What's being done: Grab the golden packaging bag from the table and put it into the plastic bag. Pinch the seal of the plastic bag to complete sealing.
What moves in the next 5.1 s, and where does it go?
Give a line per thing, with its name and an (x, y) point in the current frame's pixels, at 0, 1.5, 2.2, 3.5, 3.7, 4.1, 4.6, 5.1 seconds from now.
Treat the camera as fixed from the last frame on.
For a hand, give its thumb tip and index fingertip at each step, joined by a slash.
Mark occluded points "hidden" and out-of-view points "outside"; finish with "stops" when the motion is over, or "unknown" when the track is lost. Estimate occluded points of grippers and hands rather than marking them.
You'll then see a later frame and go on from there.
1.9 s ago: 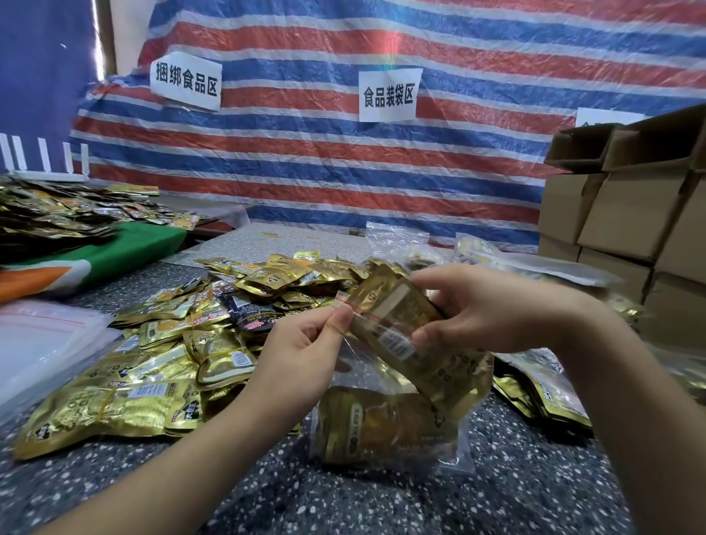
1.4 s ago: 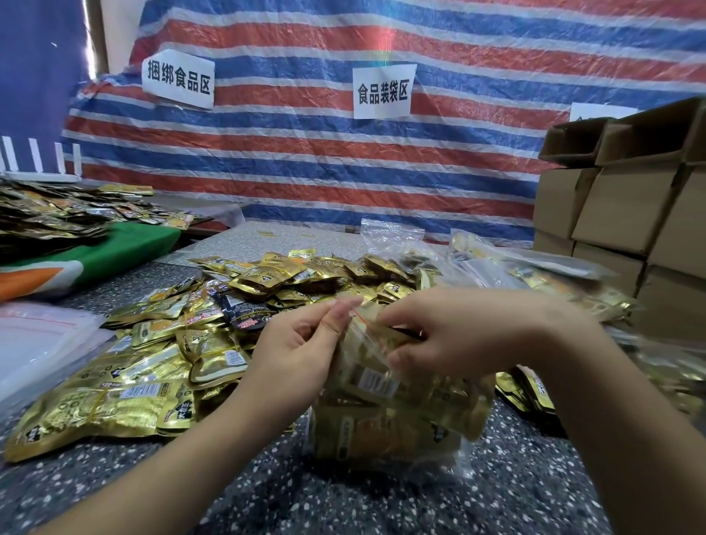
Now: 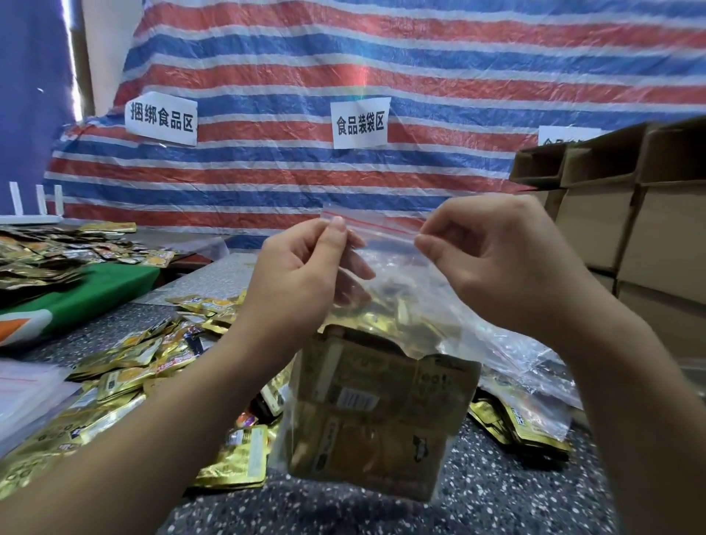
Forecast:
clear zip bag with gold packets: (384, 359) (380, 384) (381, 385) (391, 374) (395, 372) (390, 373) (390, 374) (382, 377)
gold snack packet bundle: (388, 381) (388, 399) (387, 402) (407, 405) (412, 405) (402, 403) (402, 404) (396, 405)
left hand: (339, 225)/(362, 254) (369, 249)/(376, 274) (372, 253)/(375, 279) (370, 237)/(383, 263) (378, 239)/(387, 266) (378, 241)/(386, 261) (377, 242)/(384, 262) (367, 238)/(376, 262)
right hand: (414, 242)/(419, 257) (371, 254)/(383, 274) (370, 257)/(378, 276) (373, 242)/(386, 269) (377, 241)/(387, 268) (378, 242)/(386, 274) (378, 242)/(385, 272) (379, 247)/(392, 279)

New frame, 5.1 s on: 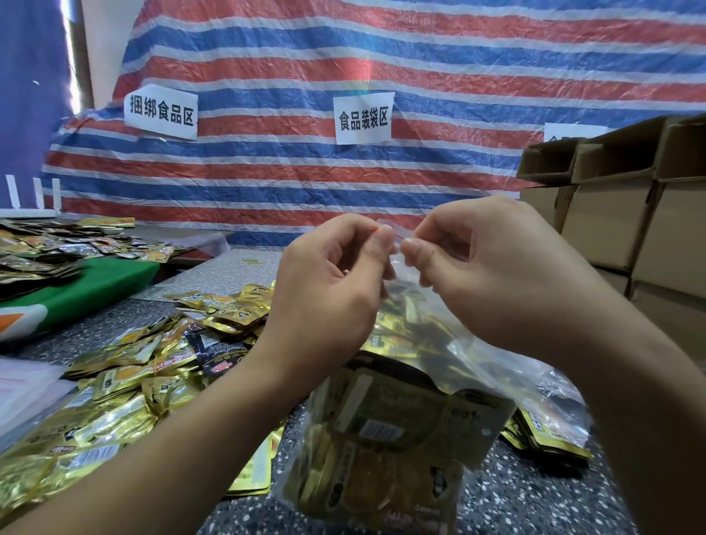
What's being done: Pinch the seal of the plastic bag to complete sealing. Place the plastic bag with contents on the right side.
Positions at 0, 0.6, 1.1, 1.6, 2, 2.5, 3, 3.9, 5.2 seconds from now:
clear zip bag with gold packets: (403, 381) (348, 326) (340, 335) (362, 380) (364, 375) (458, 279) stops
gold snack packet bundle: (417, 410) (345, 357) (336, 362) (366, 410) (384, 380) (457, 273) stops
clear zip bag: (22, 394) (22, 394) (22, 394) (22, 394) (22, 394) (22, 394) (22, 394) (22, 394) outside
left hand: (385, 229)/(395, 255) (297, 185)/(316, 215) (290, 183)/(310, 210) (371, 224)/(371, 249) (363, 234)/(360, 217) (362, 240)/(363, 226) (356, 249)/(365, 260) (354, 293)/(327, 348) outside
right hand: (398, 239)/(413, 274) (414, 250)/(435, 281) (412, 250)/(432, 283) (327, 347)/(375, 338) (380, 309)/(368, 331) (463, 292)/(443, 300) (440, 297)/(425, 317) (372, 301)/(397, 324) (341, 312)/(377, 350)

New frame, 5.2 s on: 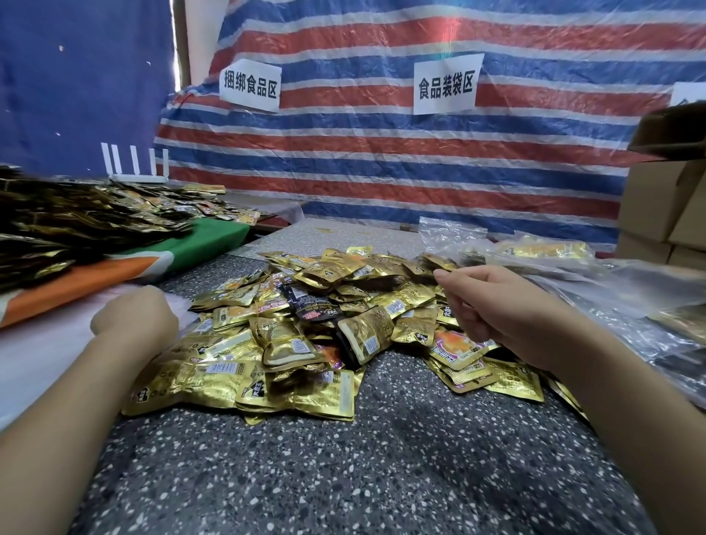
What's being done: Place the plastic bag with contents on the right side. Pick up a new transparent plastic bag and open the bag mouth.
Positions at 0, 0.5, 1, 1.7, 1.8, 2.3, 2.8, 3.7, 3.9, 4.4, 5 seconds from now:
clear zip bag: (72, 336) (303, 344) (563, 259) (546, 276) (557, 272) (608, 245) (573, 266) (556, 234) (548, 242) (539, 263) (465, 286)
left hand: (149, 317)/(147, 317) (348, 232)/(349, 237) (509, 215)/(512, 222) (516, 242)/(528, 217) (527, 228)/(526, 221) (514, 233)/(484, 261) (502, 262)/(463, 278) (448, 203)/(438, 248) (461, 223)/(446, 232) (490, 236)/(453, 259) (424, 163)/(387, 216)
right hand: (430, 274)/(466, 312) (440, 267)/(465, 304) (525, 204)/(506, 227) (523, 217)/(519, 229) (524, 214)/(521, 228) (487, 249)/(480, 265) (486, 248)/(483, 267) (554, 216)/(576, 234) (542, 227)/(560, 244) (528, 210)/(535, 239) (528, 259)/(517, 271)

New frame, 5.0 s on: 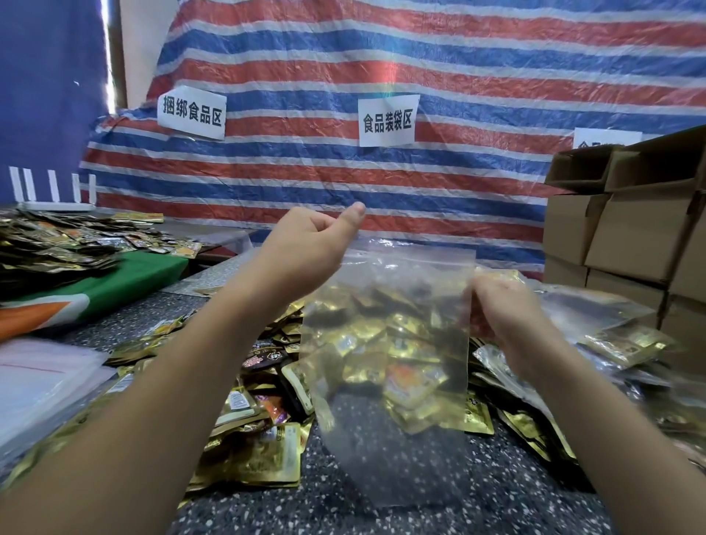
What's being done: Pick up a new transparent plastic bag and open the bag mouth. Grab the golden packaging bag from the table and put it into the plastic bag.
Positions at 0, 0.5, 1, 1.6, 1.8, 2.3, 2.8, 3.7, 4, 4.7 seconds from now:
clear zip bag: (392, 364) (352, 363) (341, 383) (369, 390) (375, 394) (378, 389) (392, 390) (394, 345) (407, 343) (413, 355)
gold and black snack packet bundle: hidden hidden hidden (445, 258) (472, 237) (420, 292) (431, 315) (377, 418) (393, 420) (398, 435)
left hand: (362, 202)/(326, 257) (364, 212)/(321, 265) (379, 236)/(332, 273) (376, 277)/(341, 298) (379, 281)/(351, 302) (390, 258)/(353, 288) (383, 265)/(373, 279) (383, 234)/(377, 251) (378, 208)/(372, 230) (374, 219)/(366, 243)
right hand: (468, 291)/(459, 304) (353, 360)/(340, 346) (334, 374)/(351, 386) (448, 254)/(431, 256) (484, 234)/(465, 227) (425, 301)/(411, 277) (430, 316)/(418, 304) (430, 251)/(429, 284) (453, 217)/(445, 256) (428, 298)/(421, 315)

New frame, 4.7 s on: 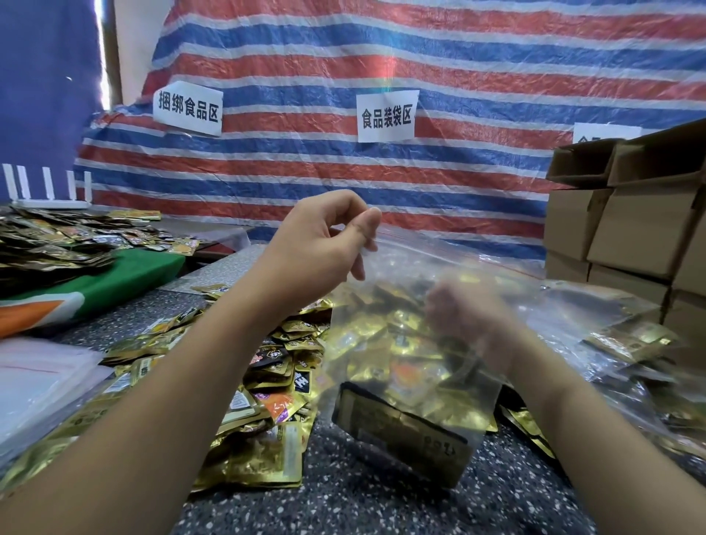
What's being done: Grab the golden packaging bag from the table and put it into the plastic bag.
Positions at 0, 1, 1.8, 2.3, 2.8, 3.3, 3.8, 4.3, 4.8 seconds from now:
clear zip bag: (417, 353) (405, 349) (390, 350) (392, 355) (397, 354) (395, 355) (398, 362) (402, 343) (413, 335)
gold and black snack packet bundle: (403, 435) (385, 431) (372, 423) (376, 431) (378, 430) (379, 430) (381, 430) (393, 433) (407, 427)
gold snack packet bundle with yellow band: hidden hidden hidden (426, 284) (499, 200) (442, 257) (438, 306) (391, 384) (406, 382)
left hand: (377, 214)/(369, 239) (379, 217)/(372, 241) (383, 217)/(375, 241) (381, 220)/(373, 241) (387, 227)/(382, 250) (383, 220)/(377, 242) (389, 226)/(385, 246) (382, 203)/(375, 225) (379, 193)/(378, 215)
right hand: (430, 294)/(423, 312) (360, 359)/(373, 358) (356, 339)/(354, 332) (422, 276)/(401, 289) (512, 197)/(493, 189) (446, 258)/(431, 238) (431, 297)/(420, 290) (434, 227)/(443, 266) (442, 238)/(451, 250)

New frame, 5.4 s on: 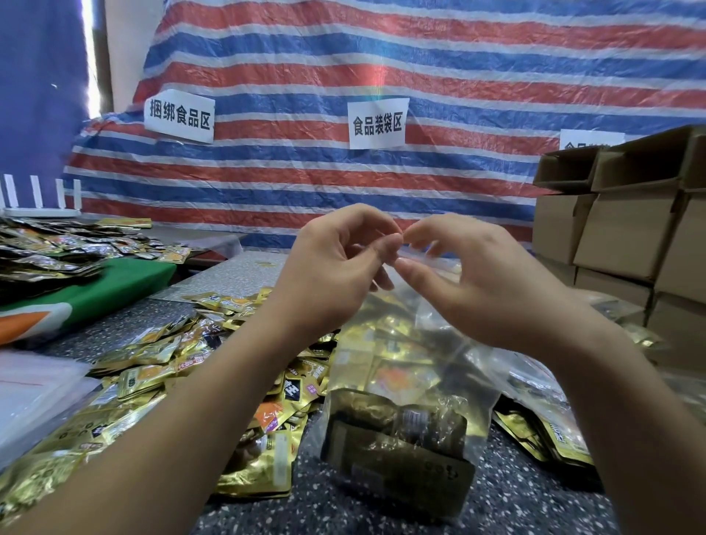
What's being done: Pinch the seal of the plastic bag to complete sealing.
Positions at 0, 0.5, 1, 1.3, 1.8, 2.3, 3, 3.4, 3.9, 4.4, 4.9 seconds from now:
clear zip bag: (410, 381) (419, 373) (416, 376) (418, 375) (419, 376) (420, 376) (421, 377) (398, 367) (372, 327) (363, 331) (369, 335)
gold and black snack packet bundle: (397, 468) (406, 461) (401, 471) (403, 468) (403, 468) (403, 467) (406, 463) (385, 460) (345, 408) (330, 417) (335, 417)
gold snack packet bundle with yellow band: (399, 419) (413, 418) (400, 421) (406, 418) (406, 419) (406, 419) (412, 418) (391, 413) (357, 376) (342, 381) (347, 383)
left hand: (395, 239)/(401, 236) (389, 234)/(394, 253) (402, 238)/(409, 254) (401, 239)/(408, 258) (401, 240)/(406, 257) (400, 239)/(404, 258) (406, 243)/(406, 262) (385, 225)/(393, 248) (336, 194)/(342, 222) (320, 193)/(329, 219) (339, 199)/(345, 229)
right hand: (397, 260)/(399, 255) (416, 239)/(423, 266) (407, 247)/(409, 263) (407, 249)/(410, 263) (408, 246)/(407, 263) (407, 247)/(406, 264) (407, 247)/(410, 263) (416, 251)/(432, 270) (436, 257)/(460, 278) (427, 258)/(458, 282) (436, 274)/(467, 297)

